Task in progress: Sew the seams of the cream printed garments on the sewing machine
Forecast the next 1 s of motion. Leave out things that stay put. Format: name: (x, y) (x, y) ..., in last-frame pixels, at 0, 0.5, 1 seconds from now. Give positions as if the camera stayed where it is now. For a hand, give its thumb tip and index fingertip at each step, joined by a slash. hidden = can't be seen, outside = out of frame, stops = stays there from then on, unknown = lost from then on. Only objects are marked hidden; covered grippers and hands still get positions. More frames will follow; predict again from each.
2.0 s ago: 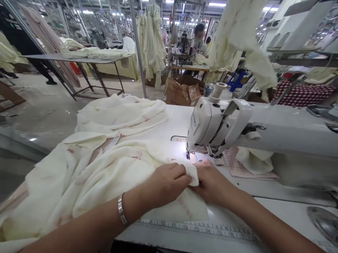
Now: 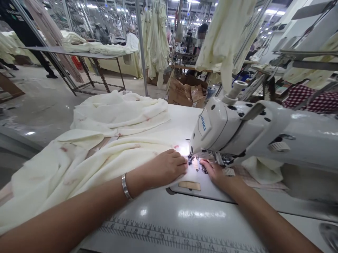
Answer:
cream printed garment: (124, 160) (148, 196) (163, 205)
left hand: (187, 169)/(184, 169) (193, 232)/(198, 220) (188, 189)/(190, 177)
right hand: (205, 163)/(204, 166) (208, 169)/(209, 171) (199, 195)/(195, 172)

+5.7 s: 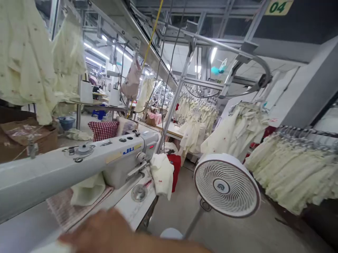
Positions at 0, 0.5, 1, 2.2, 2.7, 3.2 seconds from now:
right hand: outside/(68, 252) outside outside unknown

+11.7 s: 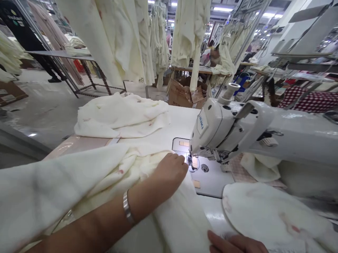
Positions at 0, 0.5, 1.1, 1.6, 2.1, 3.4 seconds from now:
cream printed garment: (129, 179) (135, 175) (140, 180) (136, 191) (137, 174) (140, 205)
left hand: (182, 174)/(181, 176) (192, 181)/(191, 166) (197, 207)/(192, 186) (198, 212)/(192, 186) (192, 197)/(189, 176) (179, 154)/(177, 152)

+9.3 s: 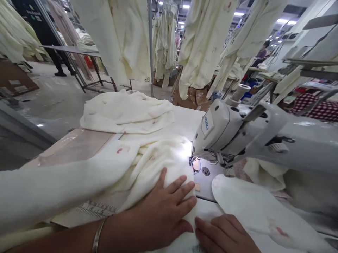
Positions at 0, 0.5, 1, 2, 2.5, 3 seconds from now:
cream printed garment: (137, 172) (145, 144) (135, 154) outside (78, 237) (137, 214)
left hand: (194, 228)/(198, 201) (188, 167)/(187, 159) (190, 191)/(189, 170) outside outside (182, 160)/(180, 166)

